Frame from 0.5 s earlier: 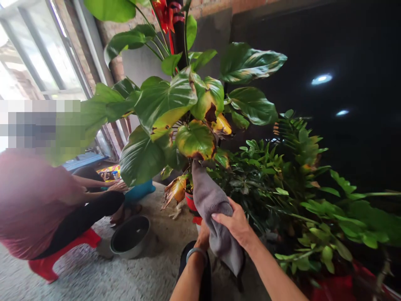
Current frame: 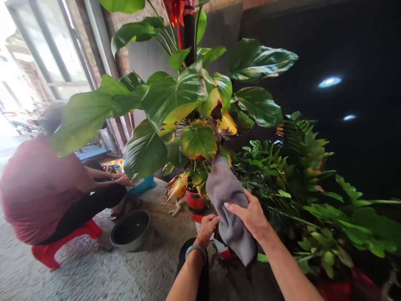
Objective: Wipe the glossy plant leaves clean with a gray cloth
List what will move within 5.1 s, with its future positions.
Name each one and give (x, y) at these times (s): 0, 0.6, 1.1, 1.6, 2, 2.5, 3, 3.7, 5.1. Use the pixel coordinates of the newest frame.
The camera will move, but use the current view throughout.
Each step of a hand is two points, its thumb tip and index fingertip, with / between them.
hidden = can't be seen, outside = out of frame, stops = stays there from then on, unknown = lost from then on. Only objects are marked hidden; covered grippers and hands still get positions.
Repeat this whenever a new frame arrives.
gray cloth: (230, 209) (246, 219) (272, 234) (290, 253) (277, 282) (268, 283) (270, 283) (283, 276) (248, 238)
left hand: (221, 217)/(221, 225) (223, 216)/(221, 222) (228, 217)/(226, 217) (231, 221)/(231, 217) (231, 222)/(229, 218) (229, 217)/(226, 222) (232, 221)/(226, 228) (229, 219)/(222, 226) (219, 214)/(219, 204)
right hand: (227, 208)/(226, 198) (241, 215)/(242, 208) (267, 227)/(269, 220) (288, 239)/(287, 234) (281, 253)/(276, 252) (278, 261)/(269, 262) (277, 255)/(274, 262) (289, 256)/(283, 255) (249, 228)/(250, 224)

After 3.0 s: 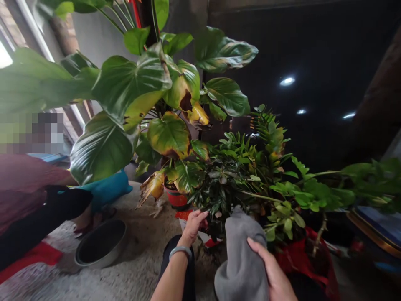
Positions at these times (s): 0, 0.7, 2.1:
gray cloth: (243, 259) (253, 250) (223, 224)
left hand: (210, 211)/(205, 219) (207, 210)/(202, 218) (197, 207)/(198, 198)
right hand: (249, 234)/(246, 240) (257, 231)/(253, 232) (222, 214)/(225, 211)

